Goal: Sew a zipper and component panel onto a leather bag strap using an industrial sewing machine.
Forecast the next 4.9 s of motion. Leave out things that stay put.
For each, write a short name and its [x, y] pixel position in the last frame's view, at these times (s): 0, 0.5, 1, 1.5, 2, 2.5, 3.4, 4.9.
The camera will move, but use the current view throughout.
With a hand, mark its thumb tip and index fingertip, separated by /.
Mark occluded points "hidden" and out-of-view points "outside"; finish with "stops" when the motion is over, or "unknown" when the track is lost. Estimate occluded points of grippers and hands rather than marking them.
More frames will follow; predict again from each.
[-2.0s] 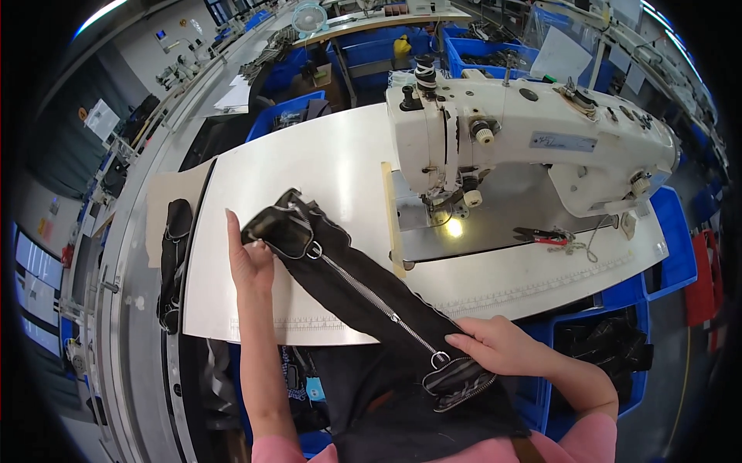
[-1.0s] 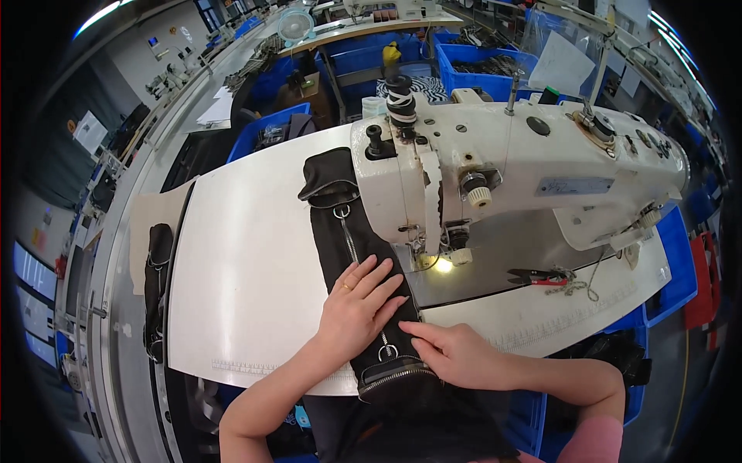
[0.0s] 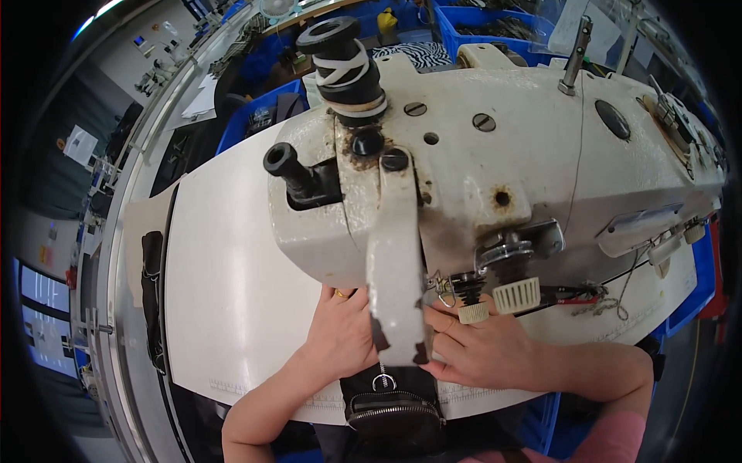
black bag panel with zipper and end pockets: [388, 388] [403, 324] [360, 232] [371, 273] [375, 280] [379, 282] [371, 275] [372, 276]
left hand: [404, 319]/[394, 295] [414, 304]/[411, 273] [413, 300]/[417, 277] [399, 457]/[406, 423] [415, 432]/[445, 410] [392, 427]/[410, 417] [392, 429]/[411, 426] [402, 430]/[415, 424]
right hand: [433, 365]/[432, 336] [438, 353]/[437, 323] [437, 343]/[434, 315] [459, 437]/[481, 441] [427, 427]/[422, 416] [419, 426]/[406, 414] [415, 436]/[415, 434] [415, 439]/[404, 438]

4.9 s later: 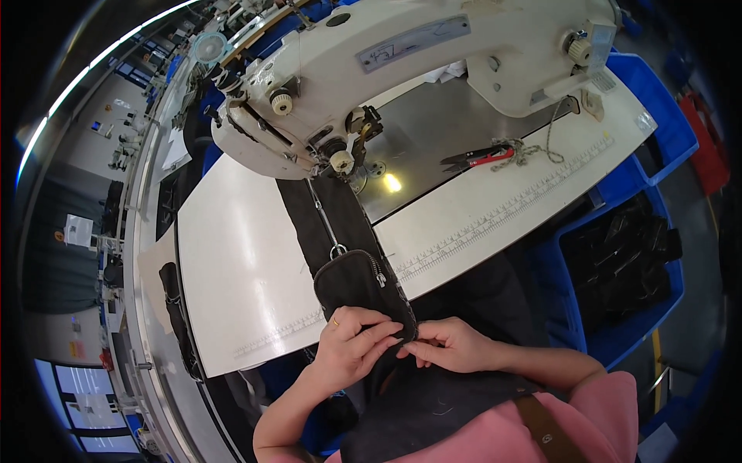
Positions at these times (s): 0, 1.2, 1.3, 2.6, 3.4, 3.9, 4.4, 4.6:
black bag panel with zipper and end pockets: [319, 206] [320, 205] [319, 201] [326, 216] [348, 275] [354, 283] [366, 276] [363, 275]
left hand: [393, 341]/[398, 326] [388, 340]/[388, 316] [386, 338]/[383, 310] [378, 271]/[378, 256] [352, 223]/[351, 212] [361, 244]/[356, 225] [370, 240]/[360, 217] [368, 236]/[357, 219]
right hand: [411, 350]/[402, 353] [426, 324]/[407, 313] [428, 323]/[409, 312] [428, 342]/[405, 322] [396, 276]/[385, 270] [403, 280]/[400, 266] [413, 275]/[406, 260] [407, 264]/[396, 252]

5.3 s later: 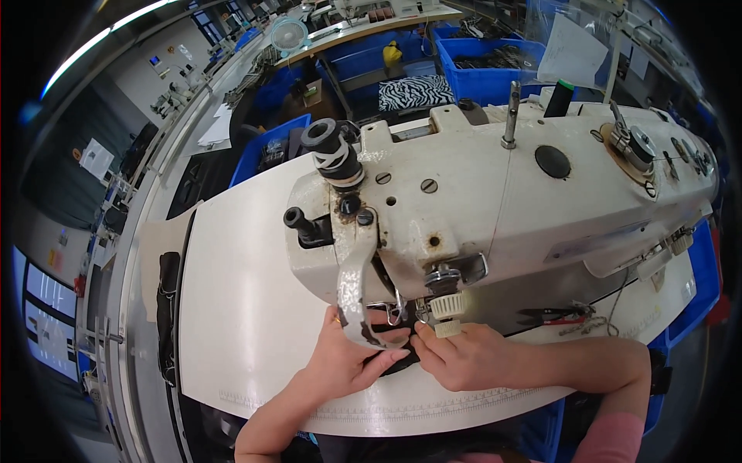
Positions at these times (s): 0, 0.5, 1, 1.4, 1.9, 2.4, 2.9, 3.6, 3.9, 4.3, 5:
black bag panel with zipper and end pockets: [400, 353] [406, 341] [394, 352] [406, 339] [327, 190] [337, 186] [323, 175] [327, 184] [327, 203] [321, 248] [292, 329]
left hand: [396, 348]/[398, 328] [389, 346]/[410, 328] [392, 345]/[400, 327] [399, 347]/[410, 332] [403, 321]/[410, 304] [391, 300]/[396, 289] [376, 322]/[392, 309] [389, 321]/[397, 305] [395, 305]/[401, 289] [409, 308]/[405, 297] [287, 341]/[267, 318]
right hand: [431, 350]/[432, 342] [444, 341]/[450, 335] [439, 366]/[425, 351] [440, 365]/[417, 349] [441, 345]/[420, 325] [442, 332]/[424, 317] [429, 340]/[404, 317] [439, 331]/[422, 322] [441, 331]/[417, 312] [441, 319]/[416, 305] [439, 333]/[416, 310]

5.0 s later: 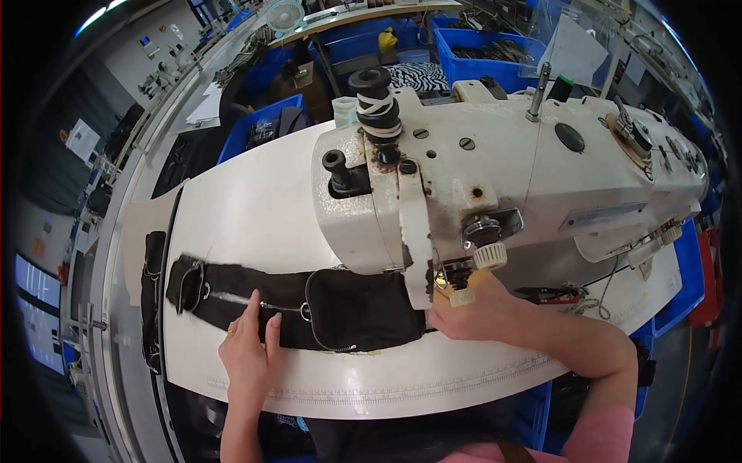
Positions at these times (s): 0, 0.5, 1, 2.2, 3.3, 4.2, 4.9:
black bag panel with zipper and end pockets: [284, 308] [279, 329] [277, 327] [267, 315] [270, 316] [263, 297] [269, 314]
left hand: [277, 320]/[257, 296] [385, 307]/[385, 280] [390, 326]/[409, 292] [393, 335]/[409, 315] [391, 333]/[408, 318] [398, 293]/[406, 277] [390, 278]/[387, 278]
right hand: [433, 313]/[410, 289] [447, 309]/[439, 298] [697, 140]/[693, 151] [443, 346]/[428, 339] [441, 343]/[423, 336] [445, 306]/[421, 294] [440, 301]/[412, 282]

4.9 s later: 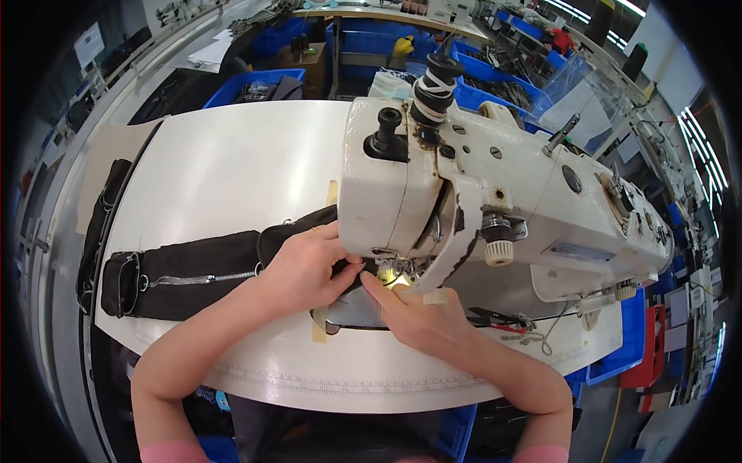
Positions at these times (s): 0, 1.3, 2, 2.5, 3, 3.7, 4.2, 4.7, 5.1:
black bag panel with zipper and end pockets: [220, 277] [295, 388] [308, 391] [317, 392] [306, 388] [312, 384] [317, 367] [316, 360] [317, 375]
left hand: [354, 270]/[350, 269] [335, 314]/[352, 303] [340, 313]/[357, 305] [342, 307]/[357, 296] [337, 298]/[356, 296] [343, 312]/[365, 301] [359, 299]/[371, 286] [364, 288]/[363, 283] [372, 314]/[376, 295]
right hand: [395, 305]/[374, 279] [318, 461]/[355, 446] [318, 436]/[347, 442] [334, 457]/[352, 451] [314, 453]/[319, 446] [320, 453]/[351, 456] [323, 440]/[333, 434] [313, 443]/[332, 443] [328, 448]/[351, 445]

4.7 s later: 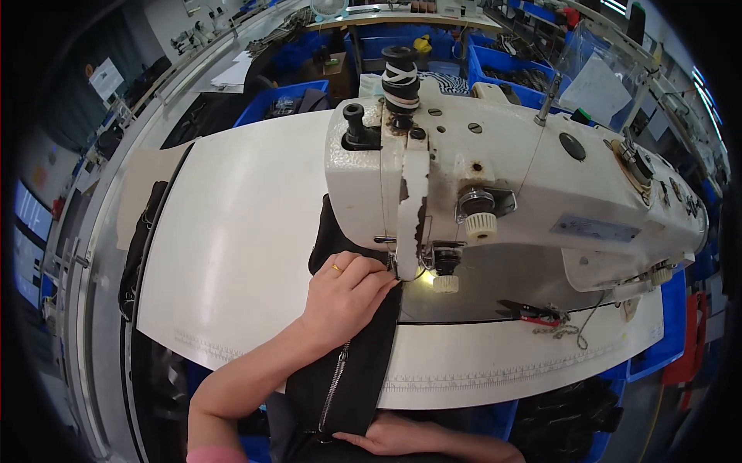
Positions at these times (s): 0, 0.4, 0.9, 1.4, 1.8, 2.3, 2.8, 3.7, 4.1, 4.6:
black bag panel with zipper and end pockets: [344, 357] [346, 371] [351, 350] [347, 329] [358, 315] [354, 317] [361, 305] [365, 233] [364, 233] [359, 253]
left hand: [388, 285]/[387, 279] [397, 309]/[399, 291] [399, 297]/[399, 278] [371, 294]/[361, 293] [325, 417]/[327, 406] [332, 413]/[342, 410] [355, 376]/[351, 345] [361, 278]/[361, 254] [353, 311]/[341, 273] [349, 406]/[379, 396]
right hand: [340, 439]/[361, 440] [355, 444]/[381, 443] [359, 434]/[380, 436] [356, 437]/[376, 430] [368, 430]/[385, 443] [395, 427]/[376, 417] [404, 415]/[382, 407] [422, 329]/[394, 316] [425, 332]/[406, 311] [396, 432]/[387, 424]

